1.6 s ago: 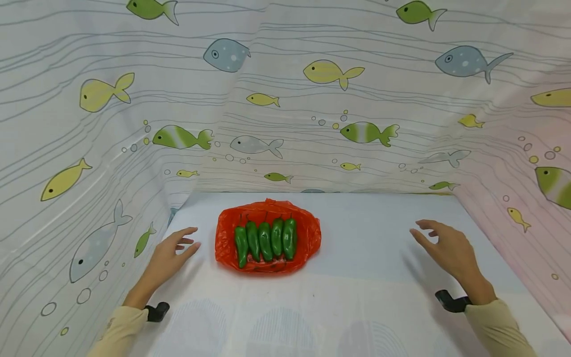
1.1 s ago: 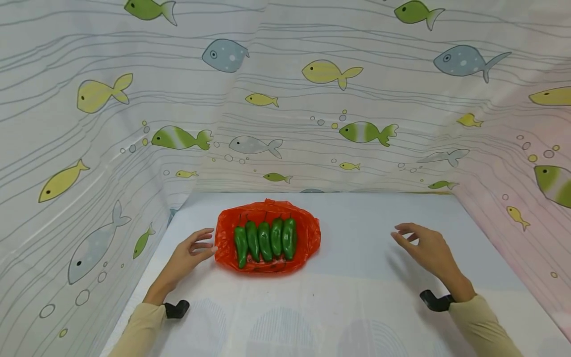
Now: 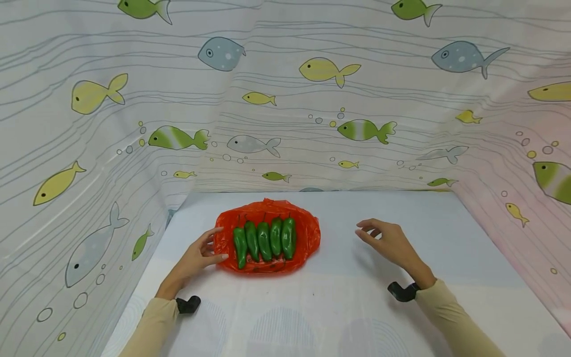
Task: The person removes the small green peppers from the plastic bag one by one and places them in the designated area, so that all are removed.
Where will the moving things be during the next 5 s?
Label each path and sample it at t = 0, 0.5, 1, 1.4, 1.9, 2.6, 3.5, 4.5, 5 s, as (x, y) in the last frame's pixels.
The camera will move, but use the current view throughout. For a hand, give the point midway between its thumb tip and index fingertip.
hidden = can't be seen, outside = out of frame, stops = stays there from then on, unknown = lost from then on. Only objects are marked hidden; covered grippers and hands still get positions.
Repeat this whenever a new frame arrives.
right hand: (353, 231) (333, 232) (313, 231) (301, 231) (292, 229) (288, 228) (281, 227) (273, 233) (276, 233)

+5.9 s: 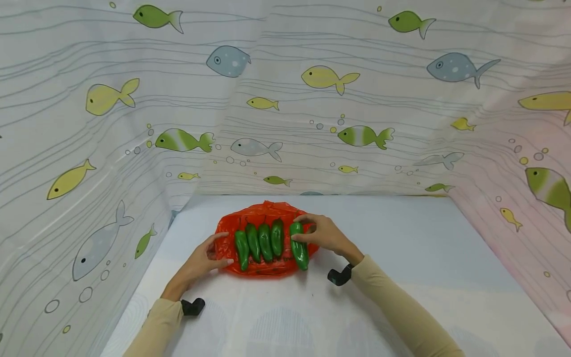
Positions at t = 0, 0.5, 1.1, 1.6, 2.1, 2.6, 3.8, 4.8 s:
small green pepper: (299, 245) (310, 240) (324, 237) (336, 231) (345, 230) (348, 227) stops
right hand: (287, 232) (299, 226) (314, 222) (328, 217) (338, 216) (340, 213) (340, 214) (345, 210)

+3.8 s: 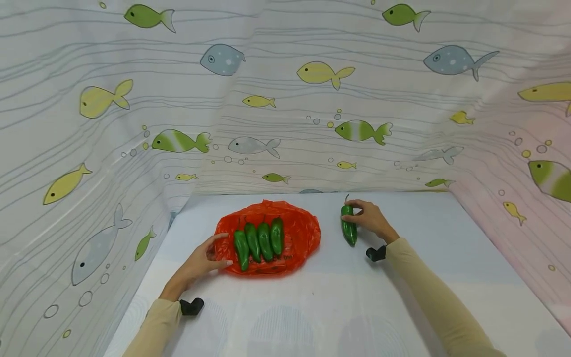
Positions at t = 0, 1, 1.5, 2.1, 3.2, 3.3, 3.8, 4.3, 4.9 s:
right hand: (340, 212) (345, 208) (341, 206) (324, 211) (300, 222) (298, 223) (287, 229) (276, 228) (272, 225)

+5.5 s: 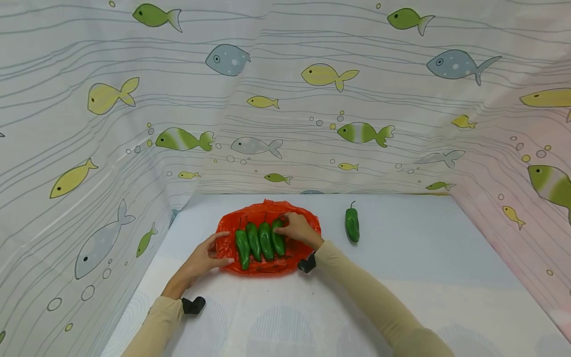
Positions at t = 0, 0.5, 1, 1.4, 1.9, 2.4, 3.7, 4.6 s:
small green pepper: (278, 238) (280, 242) (279, 242) (280, 241) (283, 241) (287, 244) (307, 232) (333, 229)
right hand: (270, 226) (268, 228) (268, 231) (269, 228) (270, 229) (274, 233) (295, 219) (322, 215)

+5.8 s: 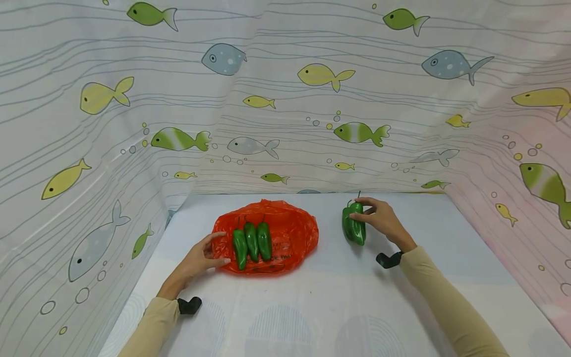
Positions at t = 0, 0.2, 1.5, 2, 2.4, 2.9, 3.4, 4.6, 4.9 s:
right hand: (349, 209) (353, 209) (359, 210) (358, 210) (362, 208) (360, 201) (343, 201) (299, 208) (288, 212)

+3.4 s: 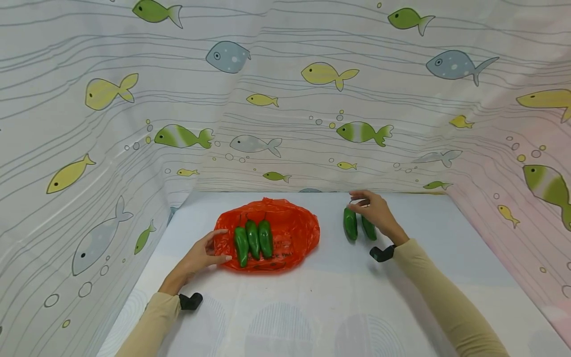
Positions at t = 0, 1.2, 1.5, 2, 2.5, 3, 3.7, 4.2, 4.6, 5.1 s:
right hand: (345, 200) (300, 207) (290, 210) (274, 216) (264, 222) (257, 224) stops

